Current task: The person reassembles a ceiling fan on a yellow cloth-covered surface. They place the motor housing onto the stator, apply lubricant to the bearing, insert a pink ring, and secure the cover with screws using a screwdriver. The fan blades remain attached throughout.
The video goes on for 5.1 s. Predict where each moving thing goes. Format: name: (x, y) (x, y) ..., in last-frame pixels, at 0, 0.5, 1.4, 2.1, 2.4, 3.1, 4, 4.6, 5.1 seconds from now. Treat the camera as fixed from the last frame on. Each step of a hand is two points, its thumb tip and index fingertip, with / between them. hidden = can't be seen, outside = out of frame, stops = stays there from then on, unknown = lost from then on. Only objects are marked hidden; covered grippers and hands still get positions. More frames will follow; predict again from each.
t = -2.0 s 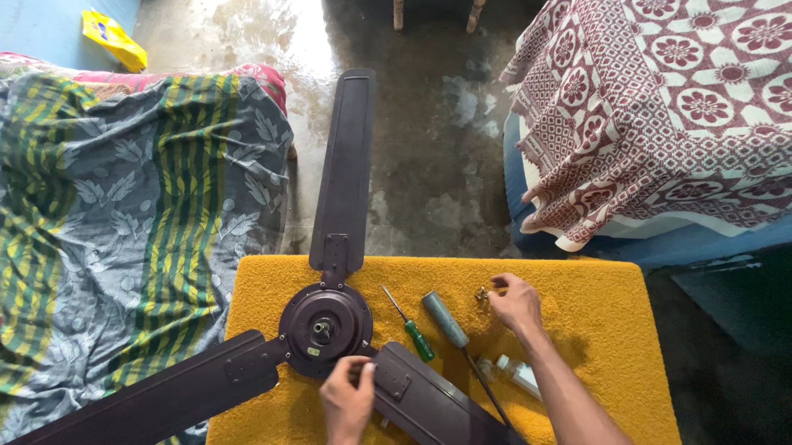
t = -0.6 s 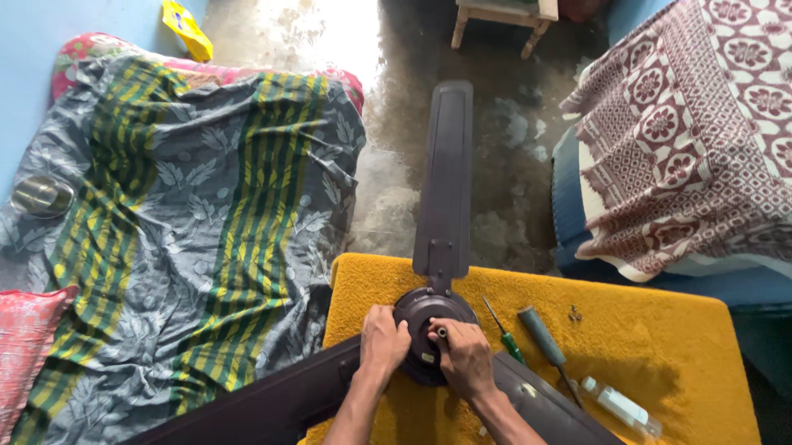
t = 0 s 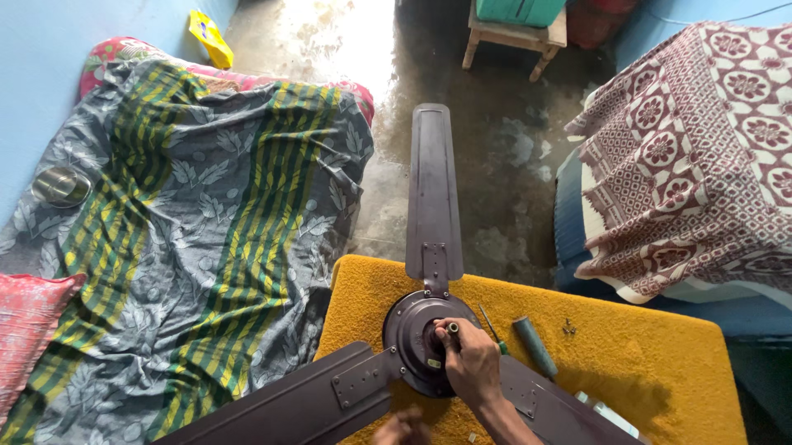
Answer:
dark three-blade ceiling fan body: (429, 342) (429, 359) (456, 324) (530, 310) (516, 350) (494, 366) (476, 397) (446, 363) (432, 342)
round dark motor cover: hidden (400, 335) (433, 307) (450, 412) (450, 412) (450, 412) (426, 316) (333, 275) (322, 341)
pink ring: hidden hidden hidden (460, 432) (460, 432) (460, 432) (429, 316) (335, 274) (321, 340)
stator with copper coils: hidden hidden hidden (532, 309) (517, 349) (495, 364) (476, 399) (448, 363) (433, 340)
left hand: (409, 377)/(424, 378) (374, 339)/(421, 330) (422, 306)/(458, 302) (517, 305)/(483, 276) (510, 361)/(487, 328) (386, 371)/(377, 361) (393, 313)/(376, 303) (303, 301)/(298, 292) (295, 371)/(287, 353)
right hand: (441, 330)/(442, 325) (439, 347)/(442, 342) (464, 378)/(467, 311) (598, 290)/(546, 292) (541, 347)/(524, 335) (523, 370)/(504, 354) (504, 408)/(488, 382) (470, 366)/(455, 342) (452, 339)/(436, 318)

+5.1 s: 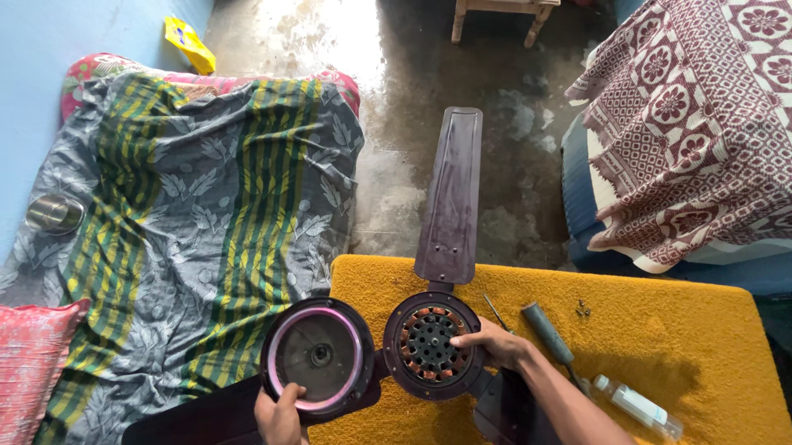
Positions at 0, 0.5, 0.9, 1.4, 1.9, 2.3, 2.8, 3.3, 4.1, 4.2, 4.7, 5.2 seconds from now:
round dark motor cover: (318, 358) (329, 359) (332, 367) (344, 371) (347, 371) (348, 373) (347, 305) (344, 299) stops
pink ring: (316, 358) (327, 359) (332, 367) (344, 371) (346, 371) (347, 373) (348, 303) (344, 298) stops
left hand: (299, 387)/(289, 368) (310, 385)/(302, 375) (313, 392)/(306, 380) (330, 387)/(322, 378) (333, 386)/(323, 383) (335, 387)/(325, 384) (337, 319)/(313, 321) (348, 318)/(301, 300) (428, 387)/(394, 322) (429, 388)/(398, 321) (442, 401)/(395, 329) (353, 352)/(331, 332)
right hand: (453, 342)/(437, 320) (450, 339)/(435, 323) (451, 343)/(440, 327) (436, 372)/(454, 301) (420, 377)/(431, 296) (428, 385)/(421, 306) (432, 392)/(427, 313) (429, 395)/(433, 307) (428, 384)/(437, 307) (430, 384)/(438, 309) (449, 346)/(469, 306) (468, 342)/(467, 318)

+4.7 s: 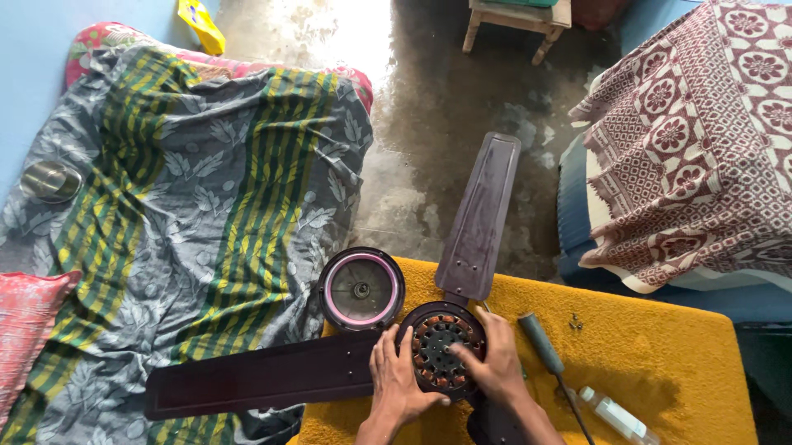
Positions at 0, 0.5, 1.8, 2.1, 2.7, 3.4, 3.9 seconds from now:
stator with copper coils: (444, 351) (447, 348) (449, 330) (444, 344) (445, 342) (437, 352) (442, 351)
left hand: (447, 398)/(406, 324) (363, 343)/(342, 321) (341, 341)/(332, 335) (339, 347)/(331, 342) (339, 347)/(331, 338) (407, 393)/(390, 331) (413, 394)/(394, 334)
right hand: (458, 345)/(480, 308) (475, 343)/(476, 320) (460, 331)/(463, 328) (449, 327)/(468, 343) (465, 348)/(465, 342) (448, 357)/(450, 350) (437, 343)/(460, 361)

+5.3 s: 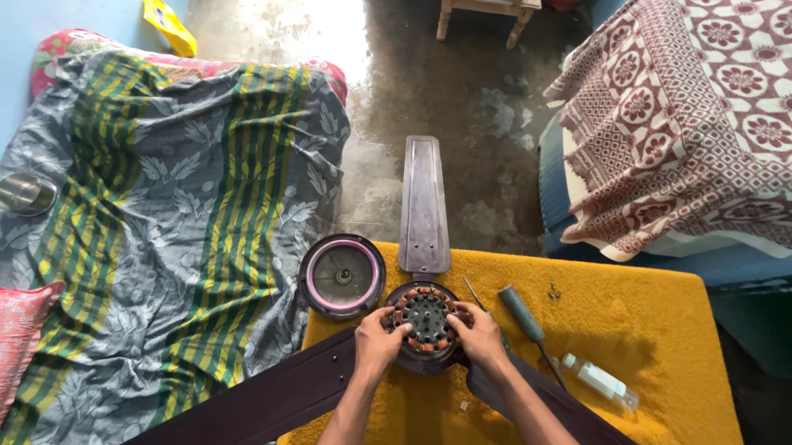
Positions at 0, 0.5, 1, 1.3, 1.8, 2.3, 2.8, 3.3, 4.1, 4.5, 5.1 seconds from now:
round dark motor cover: (343, 276) (343, 276) (349, 279) (351, 277) (407, 277) (511, 324) (530, 338) (547, 335) (554, 327) (572, 273) (572, 265)
pink ring: (343, 276) (343, 276) (349, 279) (351, 277) (409, 277) (511, 324) (530, 336) (568, 337) (593, 307) (691, 312) (667, 324)
small metal spring washer: hidden hidden hidden hidden hidden (531, 328) (598, 316) stops
left hand: (409, 323)/(396, 308) (351, 294)/(342, 285) (329, 291)/(308, 284) (328, 286)/(312, 277) (385, 291)/(372, 276) (487, 334)/(465, 318) (504, 344)/(492, 322) (497, 314)/(508, 317) (508, 300)/(504, 314) (538, 290)/(544, 259) (541, 276)/(556, 250)
right hand: (450, 315)/(453, 302) (407, 286)/(409, 275) (375, 262)/(391, 245) (377, 267)/(388, 249) (438, 272)/(442, 248) (537, 328)/(535, 317) (588, 314)/(593, 300) (563, 390)/(558, 374) (628, 338)/(606, 329) (700, 321)/(685, 322) (680, 331)/(668, 327)

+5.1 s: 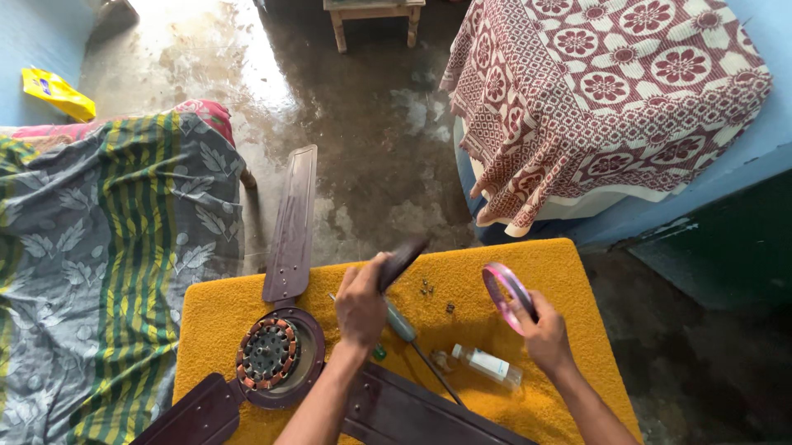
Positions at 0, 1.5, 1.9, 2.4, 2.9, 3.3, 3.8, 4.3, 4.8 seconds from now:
round dark motor cover: (398, 266) (385, 312) (374, 323) (372, 353) (380, 346) (383, 316) (341, 342) (278, 432) (236, 350)
small clear lubricant bottle: (489, 365) (475, 354) (456, 331) (418, 339) (421, 305) (439, 270) (413, 284) (336, 365) (272, 356)
left hand: (377, 282)/(381, 256) (361, 337)/(332, 303) (360, 337)/(327, 302) (361, 342)/(363, 328) (314, 386)/(310, 381) (304, 390)/(301, 383) (294, 395)/(304, 386) outside/(257, 441) (216, 377)/(212, 376)
right hand: (518, 304)/(513, 301) (481, 375)/(484, 346) (448, 353)/(462, 322) (411, 367)/(424, 336) (415, 332)/(431, 308) (425, 303)/(437, 282) (397, 321)/(404, 302) (323, 406)/(334, 383) (261, 383)/(278, 358)

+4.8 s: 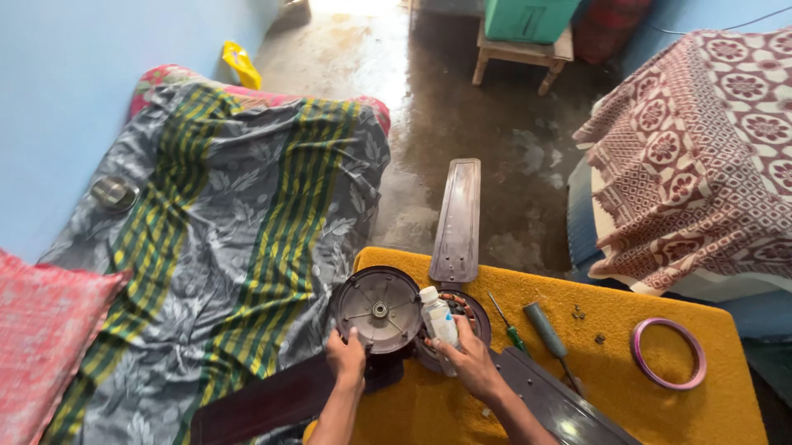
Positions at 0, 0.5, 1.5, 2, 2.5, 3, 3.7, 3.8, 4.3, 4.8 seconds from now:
round dark motor cover: (379, 309) (388, 287) (380, 282) stops
small clear lubricant bottle: (438, 321) (443, 321) (418, 336) (479, 282) (425, 309) (439, 310) (433, 316) (434, 315) (434, 311) (445, 305)
left hand: (355, 327)/(348, 325) (376, 305)/(353, 306) (421, 291)/(433, 284) (393, 287)/(407, 285) (397, 275)/(417, 277) (406, 278)/(424, 280) (399, 282)/(414, 285) (400, 283)/(413, 287) (405, 282)/(409, 290) (379, 301)/(379, 293)
right hand: (436, 340)/(444, 325) (432, 332)/(442, 313) (416, 354)/(439, 289) (460, 289)/(498, 267) (422, 323)/(440, 279) (439, 309)/(433, 300) (436, 313)/(425, 323) (435, 314)/(426, 323) (428, 336)/(437, 297) (443, 329)/(452, 294)

